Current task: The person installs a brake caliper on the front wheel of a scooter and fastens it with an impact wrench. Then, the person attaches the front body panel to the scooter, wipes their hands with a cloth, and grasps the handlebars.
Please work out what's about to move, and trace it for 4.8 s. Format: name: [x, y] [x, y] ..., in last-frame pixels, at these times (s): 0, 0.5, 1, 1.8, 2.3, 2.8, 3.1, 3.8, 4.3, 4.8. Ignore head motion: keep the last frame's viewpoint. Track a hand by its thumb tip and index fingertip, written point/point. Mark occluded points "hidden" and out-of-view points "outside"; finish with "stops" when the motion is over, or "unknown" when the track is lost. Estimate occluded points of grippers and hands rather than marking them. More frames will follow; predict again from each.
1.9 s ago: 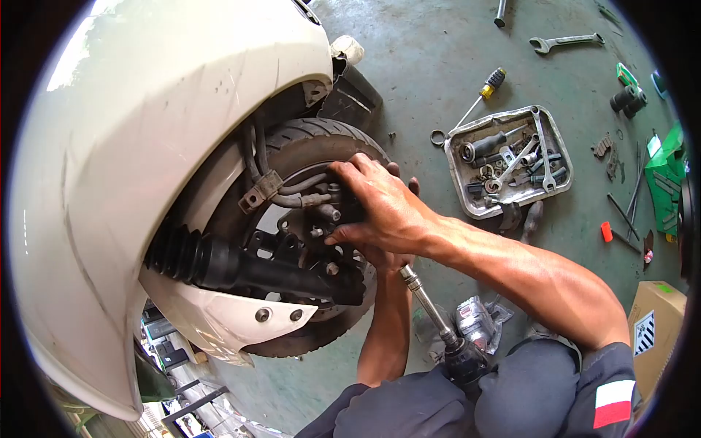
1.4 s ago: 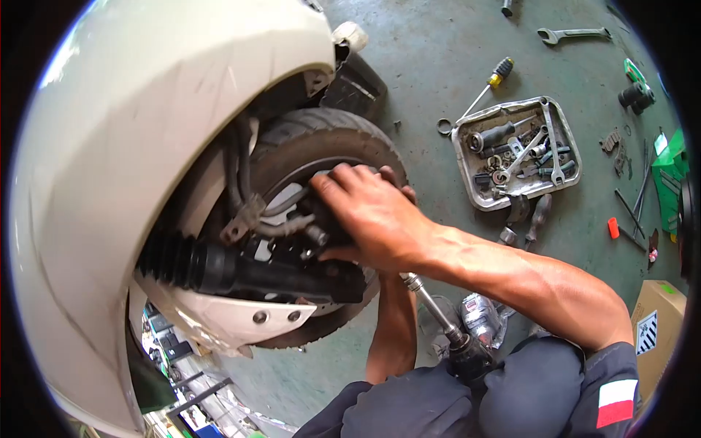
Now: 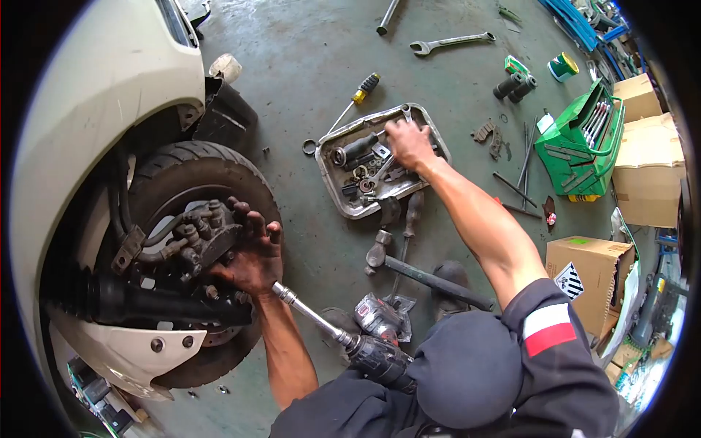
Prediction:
grey brake caliper: [206, 241] [212, 233] [194, 231] [219, 218] [218, 217] [217, 214] [227, 207] [224, 208] [215, 229] [216, 229]
steel caliper bolt: hidden [253, 179] hidden hidden hidden hidden hidden hidden [171, 274] [171, 274]
left hand: [203, 281]/[229, 199] [206, 274]/[225, 198] [208, 265]/[227, 202] [213, 256]/[233, 202] [216, 262]/[238, 213] [216, 262]/[238, 218] [216, 268]/[238, 226] [214, 269]/[240, 234] [211, 244]/[231, 209] [216, 240]/[234, 213]
right hand: [393, 137]/[390, 131] [261, 184]/[245, 171] [196, 272]/[174, 223] [207, 284]/[184, 253] [189, 285]/[177, 258] [186, 279]/[183, 263] [177, 281]/[174, 264] [173, 283]/[186, 262] [224, 304]/[228, 280] [215, 300]/[222, 279]

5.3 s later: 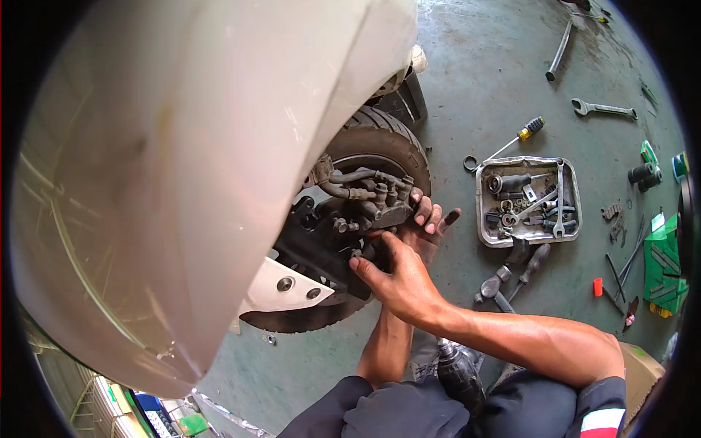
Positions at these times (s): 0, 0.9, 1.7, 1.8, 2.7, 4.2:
cordless impact wrench with socket extension: [460, 374] [460, 374] [460, 374] [460, 374] [460, 380] [501, 357]
left hand: [390, 219]/[416, 198] [389, 226]/[415, 186] [371, 232]/[416, 190] [369, 230]/[416, 187] [416, 311]/[436, 309] [379, 294]/[409, 269]
right hand: [359, 257]/[367, 235] [355, 264]/[369, 249] [359, 250]/[357, 263] [363, 243]/[364, 244] [467, 381]/[451, 358] [496, 376]/[492, 344]

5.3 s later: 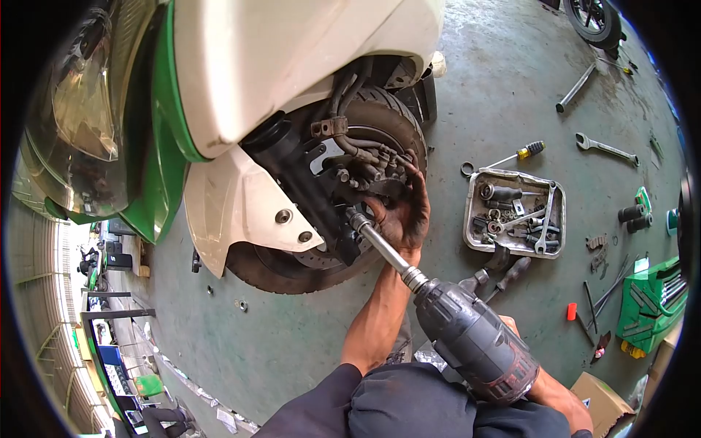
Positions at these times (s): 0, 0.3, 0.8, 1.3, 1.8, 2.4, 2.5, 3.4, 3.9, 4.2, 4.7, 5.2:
cordless impact wrench with socket extension: [469, 334] [475, 330] [469, 329] [454, 345] [439, 350] [423, 362] [416, 367] [416, 366] [425, 362] [432, 355] [433, 352] [423, 360]
left hand: [356, 200]/[407, 155] [362, 199]/[408, 151] [359, 205]/[402, 160] [343, 201]/[400, 173] [341, 199]/[403, 183] [341, 203]/[397, 173] [341, 203]/[403, 176] [379, 232]/[420, 224] [344, 202]/[385, 160] [339, 202]/[400, 176] [340, 200]/[398, 186] [338, 201]/[397, 186]
right hand: [456, 357]/[460, 333] [461, 355]/[462, 331] [474, 350]/[470, 313] [462, 366]/[459, 330] [455, 356]/[451, 328] [424, 388]/[433, 345] [420, 389]/[427, 349] [425, 384]/[428, 342] [420, 382]/[421, 352] [427, 385]/[429, 349] [436, 378]/[441, 341] [428, 382]/[432, 346]

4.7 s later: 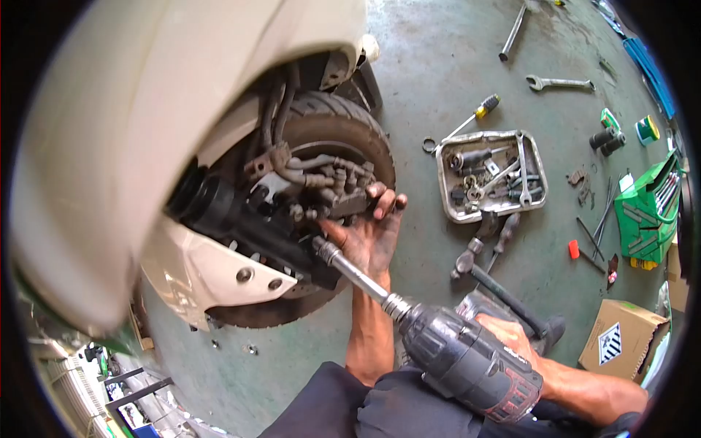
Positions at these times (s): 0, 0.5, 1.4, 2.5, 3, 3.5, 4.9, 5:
cordless impact wrench with socket extension: [466, 359] [458, 362] [476, 350] [497, 350] [491, 340] [488, 328] [492, 332] [490, 346]
left hand: [310, 224]/[367, 190] [309, 226]/[367, 190] [309, 224]/[364, 186] [331, 272]/[352, 236] [316, 254]/[339, 222] [314, 255]/[346, 216] [404, 294]/[446, 255] [424, 301]/[463, 271]
right hand: [471, 372]/[464, 335] [464, 378]/[456, 341] [464, 374]/[451, 340] [491, 350]/[478, 313] [477, 339]/[465, 302] [477, 338]/[467, 300] [484, 365]/[477, 344] [485, 383]/[473, 358]

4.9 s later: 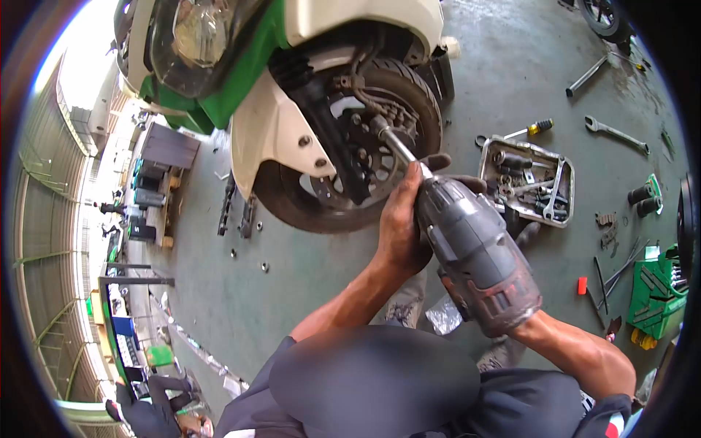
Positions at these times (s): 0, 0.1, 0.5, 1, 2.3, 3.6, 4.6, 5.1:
cordless impact wrench with socket extension: [471, 250] [466, 265] [422, 329] [397, 321] [410, 336] [451, 274] [476, 262] [454, 279]
ball-peen hammer: [491, 263] [491, 263] [491, 263] [473, 252] [457, 235] hidden [424, 212] [424, 212]
left hand: [407, 165]/[445, 160] [420, 182]/[457, 182] [415, 267]/[423, 286] [405, 283]/[408, 297] [387, 275]/[406, 277] [388, 203]/[415, 212] [377, 157]/[416, 147] [362, 144]/[411, 125]
right hand: [458, 303]/[457, 271] [452, 313]/[450, 282] [425, 346]/[413, 321] [465, 264]/[476, 259] [445, 245]/[448, 222] [443, 310]/[446, 280] [455, 311]/[456, 278] [444, 299]/[447, 269]

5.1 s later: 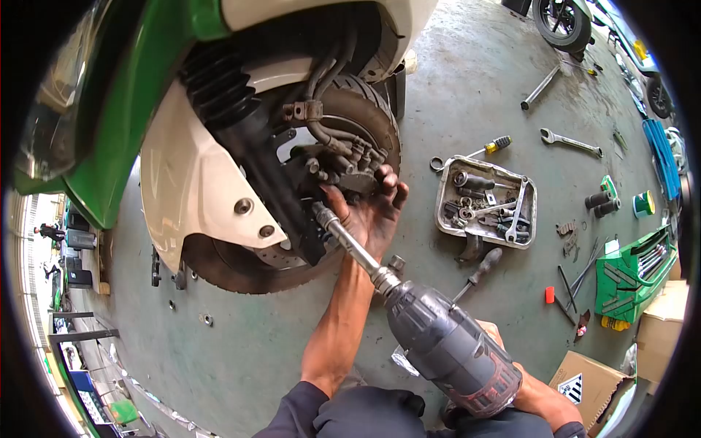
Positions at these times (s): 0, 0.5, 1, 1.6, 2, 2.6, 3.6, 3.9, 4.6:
cordless impact wrench with socket extension: [447, 345] [438, 358] [445, 349] [432, 348] [431, 336] [473, 301] [478, 296] [475, 299] [479, 290]
left hand: [318, 194]/[379, 164] [316, 192]/[376, 174] [319, 192]/[375, 174] [336, 231]/[382, 213] [333, 256]/[373, 232] [364, 246]/[391, 226] [346, 230]/[386, 208] [345, 231]/[382, 207] [341, 224]/[383, 204]
right hand: [439, 367]/[438, 335] [431, 371]/[429, 333] [422, 365]/[422, 320] [435, 361]/[435, 316] [434, 366]/[438, 315] [458, 337]/[450, 313] [467, 328]/[467, 303] [471, 333]/[460, 306] [466, 327]/[467, 302]

